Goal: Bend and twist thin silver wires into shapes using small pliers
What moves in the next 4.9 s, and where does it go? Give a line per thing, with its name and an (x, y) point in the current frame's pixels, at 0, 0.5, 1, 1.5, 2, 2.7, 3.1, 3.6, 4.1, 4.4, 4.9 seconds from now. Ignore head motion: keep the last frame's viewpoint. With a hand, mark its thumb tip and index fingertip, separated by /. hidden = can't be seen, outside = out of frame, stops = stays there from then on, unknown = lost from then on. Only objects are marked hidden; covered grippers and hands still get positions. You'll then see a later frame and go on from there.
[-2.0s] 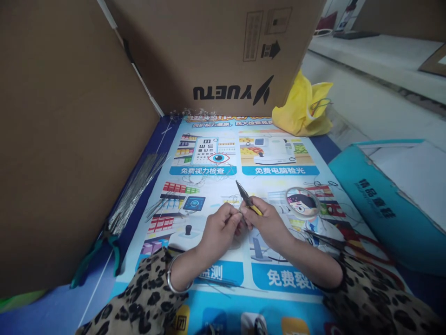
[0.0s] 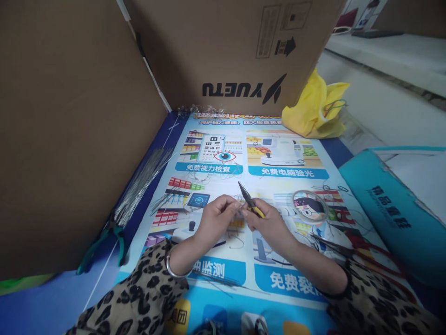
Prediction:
yellow-handled needle-nose pliers: (252, 205) (252, 204) (245, 211) (245, 213) (245, 211) stops
thin bent silver wire piece: (240, 206) (240, 207) (223, 186) (229, 190) (230, 190) (229, 193) (228, 196) (228, 192) stops
left hand: (238, 203)/(238, 210) (236, 202)/(234, 209) (214, 184)/(215, 188) (217, 187)/(217, 192) (220, 192)/(221, 194) (223, 191)/(224, 192) (224, 191)/(223, 191) (221, 189)/(218, 190) (224, 191)/(222, 192) stops
right hand: (242, 211)/(245, 212) (243, 211)/(244, 210) (247, 209)/(242, 218) (247, 210)/(242, 224) (246, 209)/(241, 221) (245, 212)/(252, 224) (247, 212)/(250, 223) (246, 213)/(245, 222) stops

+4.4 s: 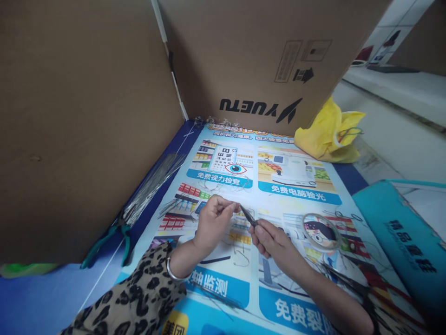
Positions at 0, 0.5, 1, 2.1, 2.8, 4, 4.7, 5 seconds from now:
yellow-handled needle-nose pliers: (254, 225) (255, 225) (257, 225) (259, 227) (259, 228) (270, 224) (268, 224) (264, 226)
thin bent silver wire piece: (240, 206) (240, 206) (239, 209) (240, 210) (242, 210) (253, 224) (253, 227) (251, 229)
left hand: (236, 204)/(232, 206) (237, 206)/(233, 208) (237, 206)/(233, 210) (241, 211)/(240, 216) (241, 213)/(242, 218) (244, 228)/(250, 229) (249, 225)/(248, 228) (248, 225)/(245, 231)
right hand: (255, 227)/(251, 237) (255, 226)/(252, 236) (255, 231)/(253, 234) (255, 230)/(252, 227) (255, 231)/(254, 232) (264, 228)/(261, 231) (260, 229)/(261, 234) (256, 230)/(257, 236)

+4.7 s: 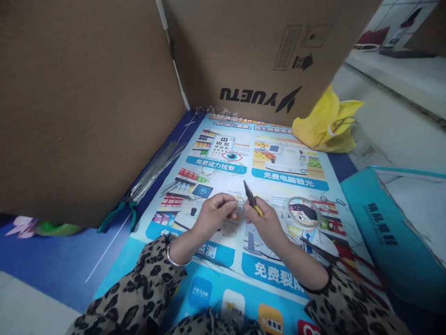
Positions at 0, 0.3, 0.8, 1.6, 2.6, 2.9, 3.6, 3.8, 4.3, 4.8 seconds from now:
yellow-handled needle-nose pliers: (253, 202) (250, 204) (251, 204) (251, 204) (247, 206) (246, 207) (247, 207) (245, 207) (246, 208) (241, 206)
thin bent silver wire piece: (240, 204) (238, 206) (239, 209) (237, 204) (235, 208) (235, 209) (236, 209) (236, 207) (226, 201) (217, 194)
left hand: (236, 202)/(235, 204) (235, 202)/(233, 207) (237, 205)/(233, 211) (232, 202)/(232, 206) (234, 205)/(231, 211) (234, 206)/(232, 212) (235, 206)/(233, 213) (233, 204)/(234, 206) (223, 196)/(224, 199) (213, 188)/(212, 194)
right hand: (245, 205)/(247, 210) (242, 207)/(244, 212) (242, 207)/(243, 210) (244, 208)/(243, 209) (240, 209)/(239, 211) (240, 210)/(240, 212) (239, 210)/(239, 213) (239, 213)/(237, 213) (239, 210)/(238, 210) (238, 211)/(240, 201)

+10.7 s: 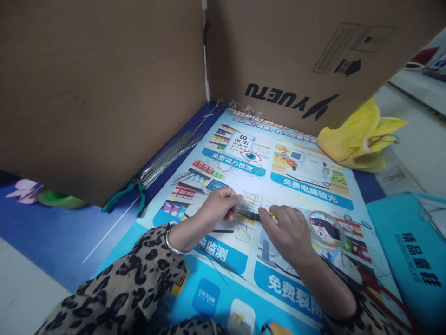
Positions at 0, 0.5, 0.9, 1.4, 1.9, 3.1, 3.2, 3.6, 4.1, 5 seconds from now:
yellow-handled needle-nose pliers: (259, 218) (258, 218) (260, 216) (259, 217) (259, 217) (259, 218) (259, 218) (258, 217) (262, 221) (274, 206)
thin bent silver wire piece: (240, 206) (240, 204) (239, 203) (240, 205) (240, 206) (240, 207) (240, 207) (240, 205) (246, 210) (253, 190)
left hand: (244, 196)/(236, 206) (244, 196)/(237, 203) (242, 194)/(235, 202) (243, 195)/(236, 204) (243, 196)/(236, 204) (245, 198)/(237, 207) (245, 198)/(236, 206) (244, 198)/(237, 204) (247, 207)/(244, 211) (253, 184)/(246, 189)
right hand: (267, 216)/(260, 211) (263, 217)/(259, 213) (260, 218)/(261, 211) (263, 217)/(261, 211) (266, 216)/(261, 212) (266, 217)/(260, 212) (265, 217)/(260, 213) (263, 217)/(260, 214) (255, 222)/(257, 218) (267, 206)/(268, 201)

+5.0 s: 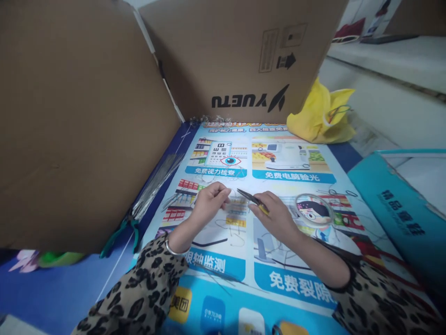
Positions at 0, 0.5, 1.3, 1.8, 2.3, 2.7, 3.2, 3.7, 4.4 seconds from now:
yellow-handled needle-nose pliers: (258, 203) (255, 202) (257, 202) (258, 202) (260, 202) (261, 203) (262, 203) (270, 196) (267, 199)
thin bent silver wire piece: (232, 195) (235, 193) (247, 205) (248, 206) (250, 208) (250, 208) (251, 208) (231, 195) (226, 196)
left hand: (230, 189)/(227, 196) (234, 191)/(233, 196) (244, 206)/(245, 210) (244, 207)/(244, 213) (248, 209)/(246, 217) (248, 210)/(248, 216) (249, 209)/(249, 216) (228, 194)/(228, 200) (222, 195)/(221, 197)
right hand: (251, 205)/(252, 200) (251, 205)/(252, 201) (250, 206)/(251, 210) (251, 206)/(250, 209) (253, 206)/(254, 210) (253, 205)/(254, 209) (252, 207)/(253, 208) (261, 199)/(260, 198) (256, 201)/(257, 200)

